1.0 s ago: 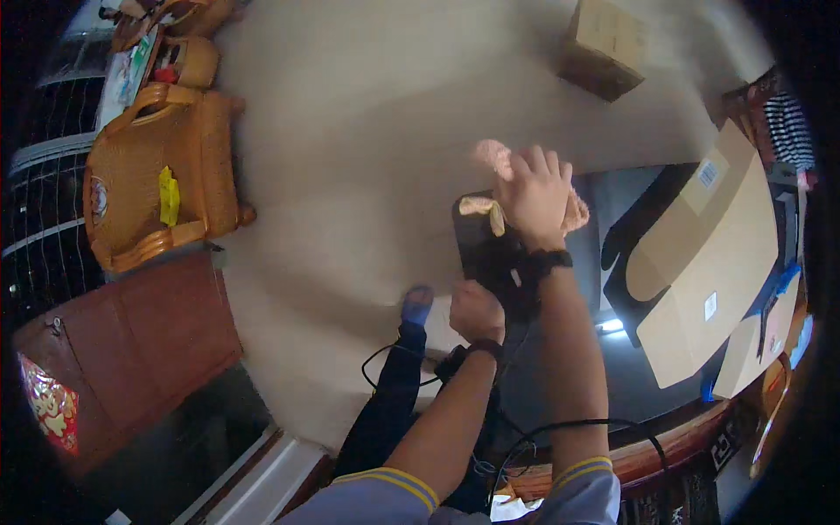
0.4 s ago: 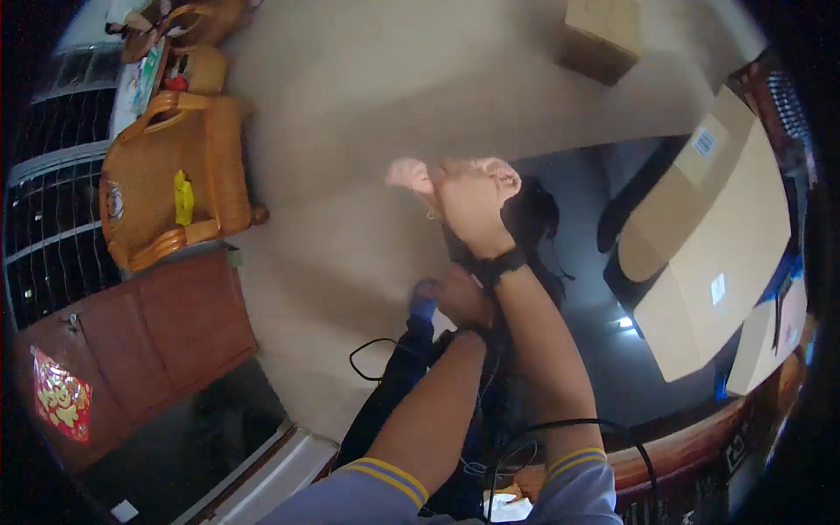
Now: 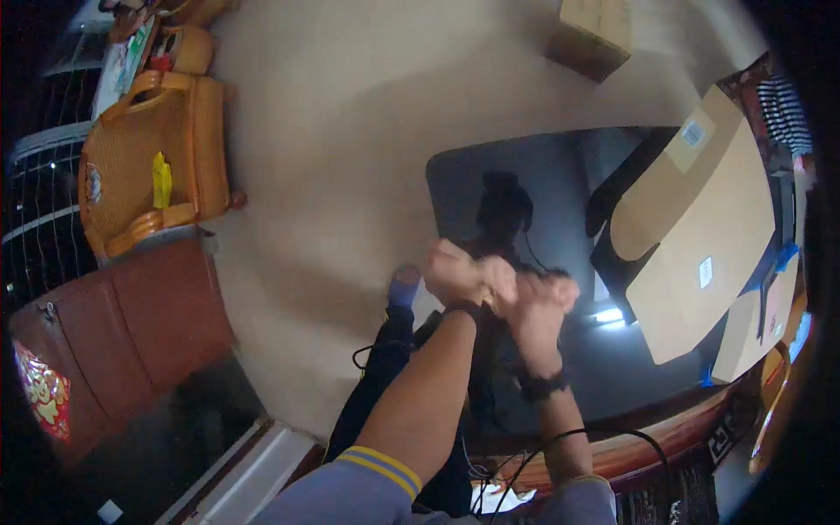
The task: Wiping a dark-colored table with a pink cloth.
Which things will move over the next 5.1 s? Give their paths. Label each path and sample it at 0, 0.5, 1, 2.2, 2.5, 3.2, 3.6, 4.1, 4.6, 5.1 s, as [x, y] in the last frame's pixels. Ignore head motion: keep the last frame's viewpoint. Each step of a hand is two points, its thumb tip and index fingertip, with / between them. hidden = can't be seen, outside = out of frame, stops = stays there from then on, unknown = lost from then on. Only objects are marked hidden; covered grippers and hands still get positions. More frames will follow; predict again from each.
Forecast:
pink cloth: [518, 282] [522, 385] [544, 299] [528, 437] [640, 358] [649, 350] [650, 362] [658, 369] [646, 358] [551, 391]
left hand: [446, 244]/[446, 254] [429, 241]/[438, 257] [437, 253]/[449, 268] [406, 231]/[416, 243] [415, 237]/[426, 250] [419, 237]/[427, 250] [407, 236]/[417, 249] [404, 229]/[412, 240] [403, 228]/[411, 240] [396, 228]/[404, 239]
right hand: [501, 298]/[513, 282] [517, 399]/[518, 383] [539, 321]/[540, 299] [523, 440]/[528, 426] [641, 362]/[660, 349] [661, 333]/[674, 332] [655, 329]/[673, 330] [659, 329]/[673, 334] [652, 340]/[665, 341] [539, 403]/[563, 390]

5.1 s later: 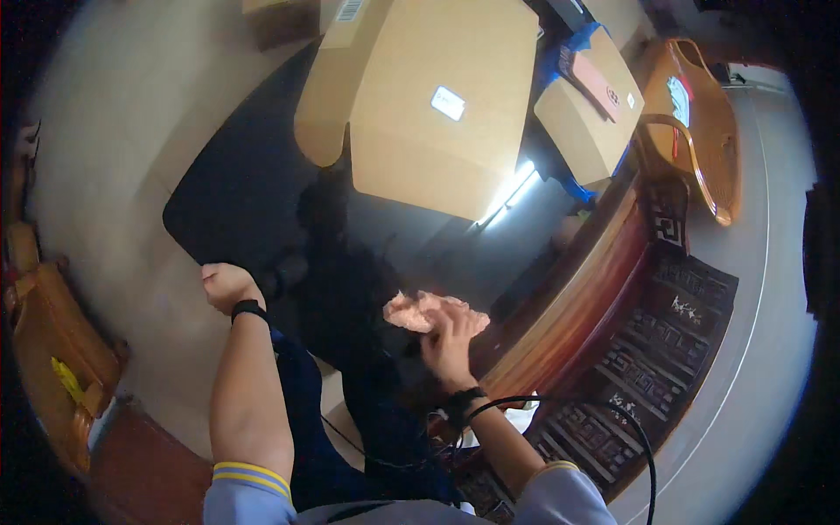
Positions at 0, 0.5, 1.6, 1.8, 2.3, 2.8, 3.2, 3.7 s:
pink cloth: [430, 314] [463, 290] [531, 178] [530, 178] [548, 180] [554, 203] [396, 324] [303, 189]
left hand: [203, 271]/[222, 276] [203, 268]/[220, 273] [194, 273]/[212, 277] [195, 272]/[211, 278] [203, 268]/[217, 273] [212, 260]/[233, 266] [228, 257]/[250, 263] [243, 258]/[270, 264]
right hand: [431, 331]/[438, 306] [479, 310]/[480, 285] [532, 192]/[551, 187] [536, 193]/[553, 190] [545, 193]/[560, 187] [540, 212]/[549, 209] [433, 328]/[414, 308] [317, 186]/[310, 164]

